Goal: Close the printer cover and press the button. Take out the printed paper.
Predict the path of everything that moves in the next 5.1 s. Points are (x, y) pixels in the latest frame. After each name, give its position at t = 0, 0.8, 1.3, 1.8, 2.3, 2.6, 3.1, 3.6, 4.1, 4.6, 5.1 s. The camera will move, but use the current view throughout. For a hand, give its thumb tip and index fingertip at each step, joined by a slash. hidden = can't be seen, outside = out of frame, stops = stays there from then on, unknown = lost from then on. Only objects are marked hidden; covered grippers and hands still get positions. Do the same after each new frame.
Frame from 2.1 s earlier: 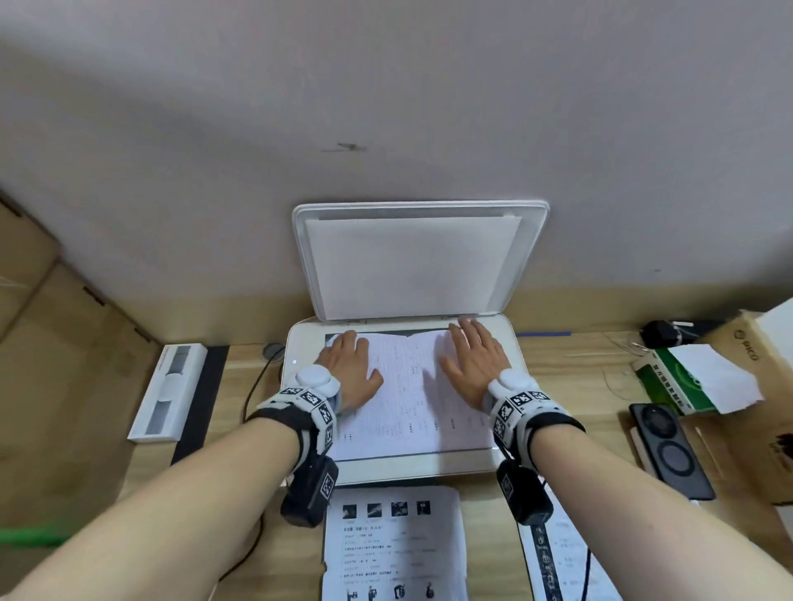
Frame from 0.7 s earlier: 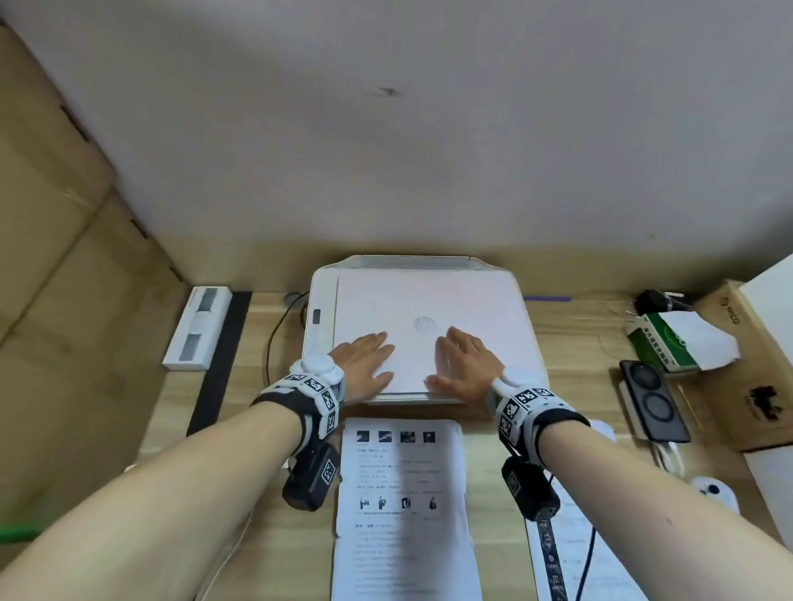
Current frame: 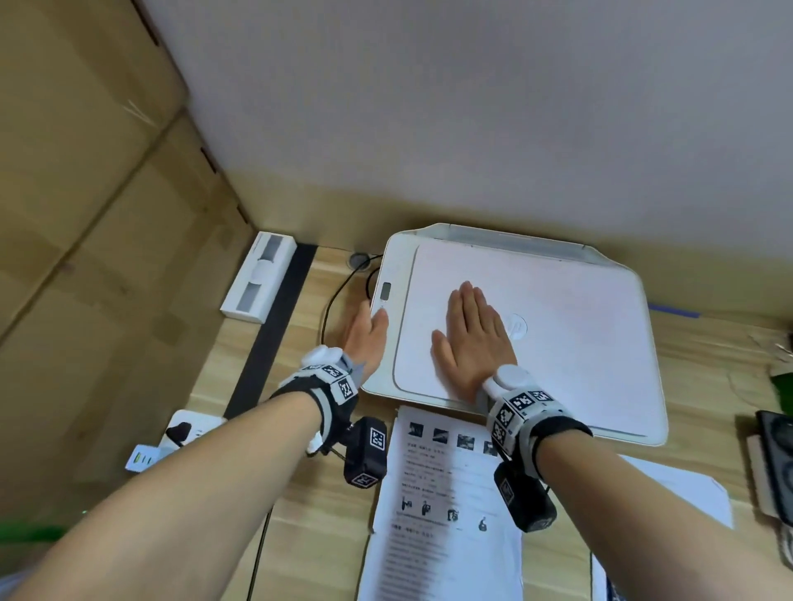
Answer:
white printer scanner lid: (520, 335) (520, 335) (520, 335) (520, 335) (539, 310) (565, 251) (569, 180) (567, 189) stops
paper sheet with faint printed form: (503, 337) (503, 337) (503, 337) (503, 337) (503, 337) (503, 337) (503, 337) (501, 327) (500, 361) (560, 433) (632, 517)
left hand: (381, 309)/(377, 308) (381, 313)/(388, 294) (420, 327)/(410, 280) (411, 392)/(458, 350) (441, 361)/(469, 332) (461, 264)/(501, 237) (462, 214)/(507, 143) (433, 356)/(454, 319) (431, 406)/(481, 381) (519, 477)/(568, 491) (601, 559)/(645, 579)
right hand: (438, 332)/(457, 292) (439, 333)/(457, 293) (456, 359)/(468, 315) (506, 413)/(516, 372) (577, 369)/(616, 370) (642, 256)/(679, 257) (628, 217)/(640, 180) (521, 361)/(527, 339) (539, 425)/(537, 416) (691, 503)/(695, 501) outside

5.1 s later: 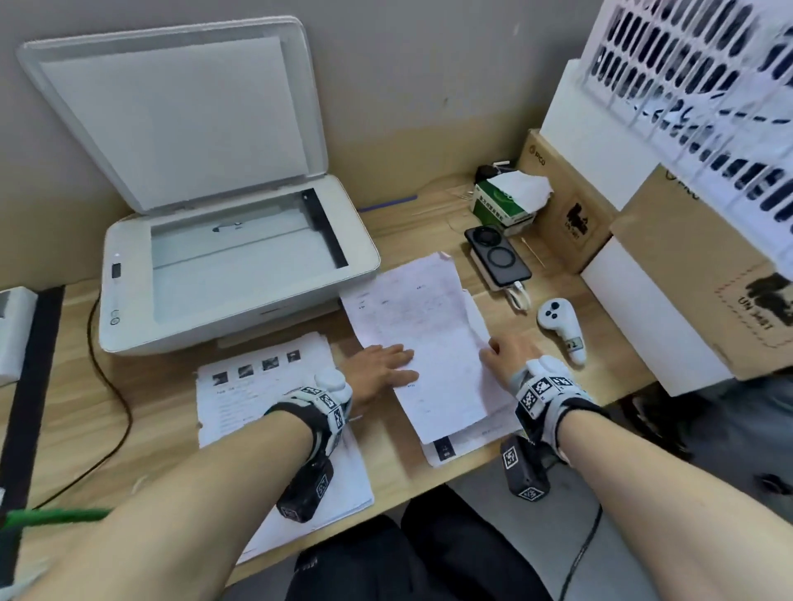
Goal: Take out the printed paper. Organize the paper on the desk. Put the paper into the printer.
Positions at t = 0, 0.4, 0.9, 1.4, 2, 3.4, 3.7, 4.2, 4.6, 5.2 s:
paper sheet with faint printed form: (428, 344) (444, 364) (443, 371) (470, 406) stops
worksheet with two rows of pictures: (260, 403) (260, 403) (260, 403) (260, 403) (253, 437) (217, 305) (211, 269) (221, 225) stops
left hand: (385, 369)/(420, 364) (413, 385)/(434, 374) (385, 380)/(410, 363) (253, 416)/(270, 404) (229, 445)/(240, 445) (192, 322)/(199, 295) (172, 281)/(182, 269) (203, 248)/(180, 234) (206, 253)/(181, 232) (206, 245)/(188, 235)
right hand: (488, 356)/(501, 364) (510, 373)/(516, 381) (479, 371)/(484, 367) (344, 387)/(356, 399) (319, 417)/(330, 420) (284, 274)/(278, 239) (283, 263)/(298, 235) (276, 232)/(290, 206) (277, 234)/(290, 206) (273, 221)/(292, 224)

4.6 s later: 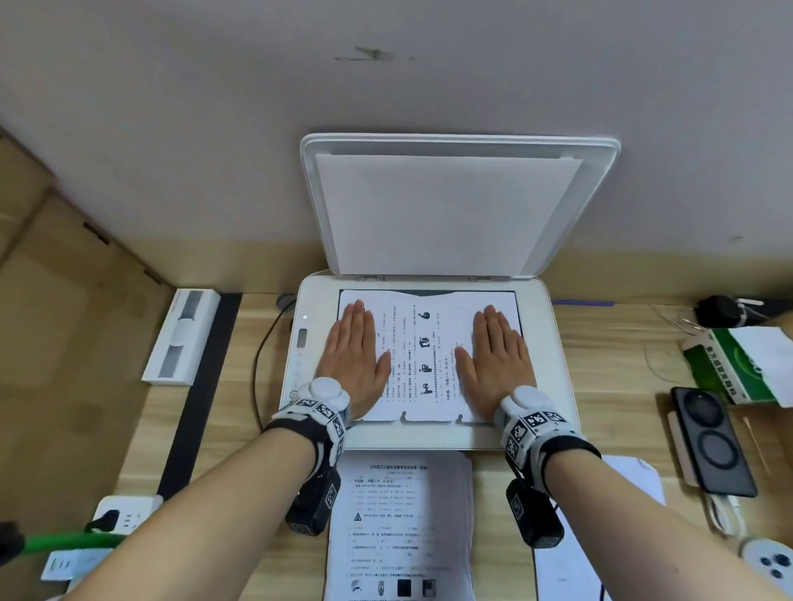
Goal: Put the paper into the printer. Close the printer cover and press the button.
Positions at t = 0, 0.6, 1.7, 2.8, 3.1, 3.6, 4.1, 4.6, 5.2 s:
white printer scanner lid: (449, 208) (449, 208) (433, 217) (432, 342) (436, 362) stops
left hand: (385, 351)/(365, 312) (388, 343)/(369, 314) (333, 231)/(335, 153) (363, 419)/(362, 336) (358, 423)/(359, 366) (290, 390)/(286, 352) (293, 361)/(290, 337) (295, 361)/(295, 335) (298, 361)/(297, 333)
right hand: (462, 349)/(482, 313) (465, 339)/(478, 334) (488, 255)/(503, 167) (420, 427)/(429, 342) (410, 419)/(425, 368) (367, 378)/(377, 335) stops

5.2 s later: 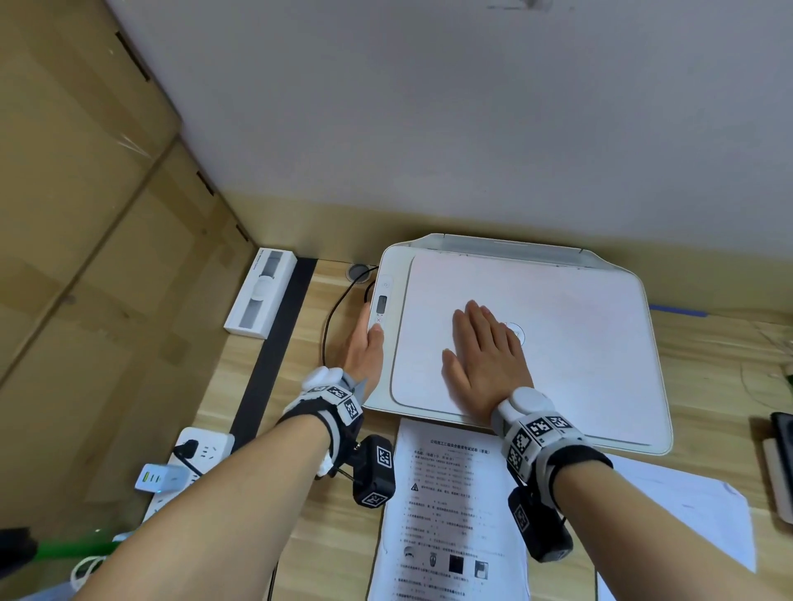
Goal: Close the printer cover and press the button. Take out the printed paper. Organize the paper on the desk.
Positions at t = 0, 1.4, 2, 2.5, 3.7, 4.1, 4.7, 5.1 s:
white printer scanner lid: (523, 344) (545, 306) (560, 202) (557, 189) stops
worksheet with two rows of pictures: (505, 344) (505, 344) (505, 344) (495, 332) (532, 393) (642, 469) (682, 593) outside
left hand: (379, 325)/(379, 299) (455, 323)/(464, 320) (456, 199)/(497, 101) (432, 320)/(461, 265) (496, 439)/(521, 413) (582, 497)/(642, 489) (623, 565)/(664, 568) (596, 567)/(647, 571)
right hand: (451, 353)/(461, 312) (592, 352)/(606, 347) (632, 199)/(672, 115) (532, 349)/(534, 307) (600, 453)/(600, 448) (737, 507)/(742, 504) outside outside

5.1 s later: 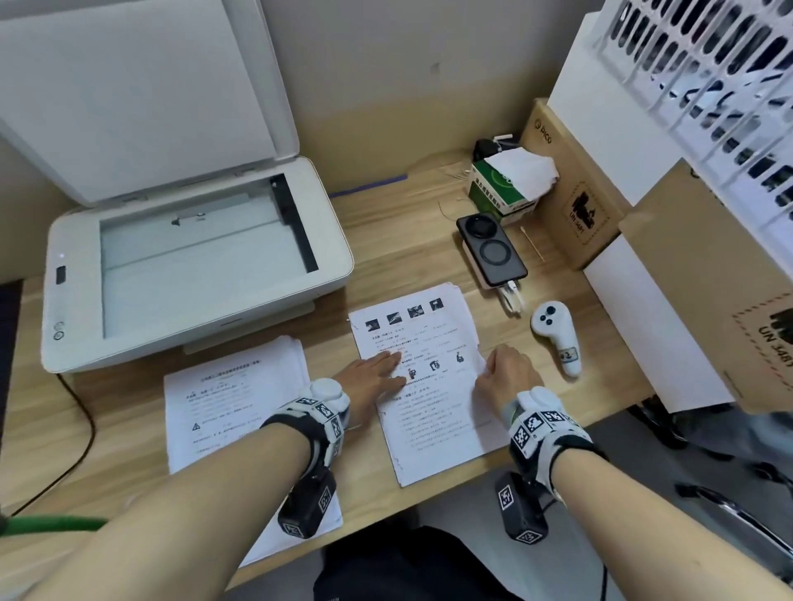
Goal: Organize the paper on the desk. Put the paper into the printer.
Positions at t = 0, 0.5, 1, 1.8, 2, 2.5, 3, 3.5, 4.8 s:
worksheet with warning triangle: (235, 421) (235, 421) (170, 477) (106, 478) (51, 473) (98, 373) (166, 295) (176, 254) (201, 248)
left hand: (368, 392)/(406, 373) (233, 433)/(255, 392) (191, 470)/(195, 475) (149, 420)/(185, 378) (122, 379)/(133, 316) (101, 312)/(98, 327) (121, 290)/(132, 262) (146, 252)/(136, 231) (151, 243)/(133, 228)
right hand: (495, 379)/(493, 372) (340, 387)/(341, 388) (291, 421)/(309, 407) (260, 410)/(260, 408) (230, 385)/(232, 381) (259, 281)/(245, 282) (252, 260)/(256, 222) (234, 228)/(251, 200) (230, 214)/(248, 191)

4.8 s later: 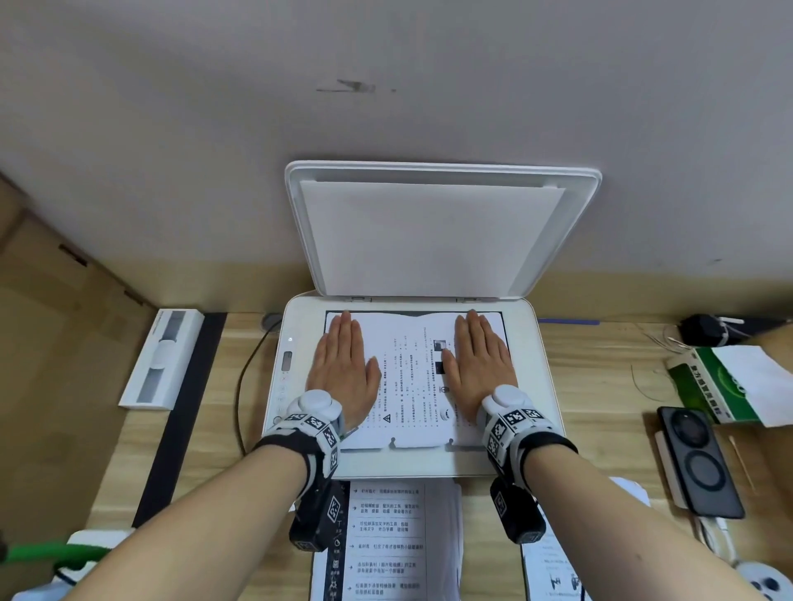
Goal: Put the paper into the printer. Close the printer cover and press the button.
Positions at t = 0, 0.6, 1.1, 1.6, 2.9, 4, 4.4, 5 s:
white printer scanner lid: (434, 232) (434, 232) (414, 237) (423, 341) (424, 385) stops
left hand: (371, 359)/(351, 327) (348, 304)/(362, 240) (316, 247)/(315, 164) (348, 391)/(339, 379) (268, 409)/(270, 427) (281, 384)/(288, 385) (302, 382)/(285, 351) (332, 469)/(366, 409)
right hand: (449, 351)/(462, 320) (458, 322)/(472, 280) (479, 251)/(504, 173) (420, 395)/(436, 355) (329, 401)/(351, 350) (334, 399)/(353, 350) (354, 409)/(367, 359) (415, 470)/(426, 431)

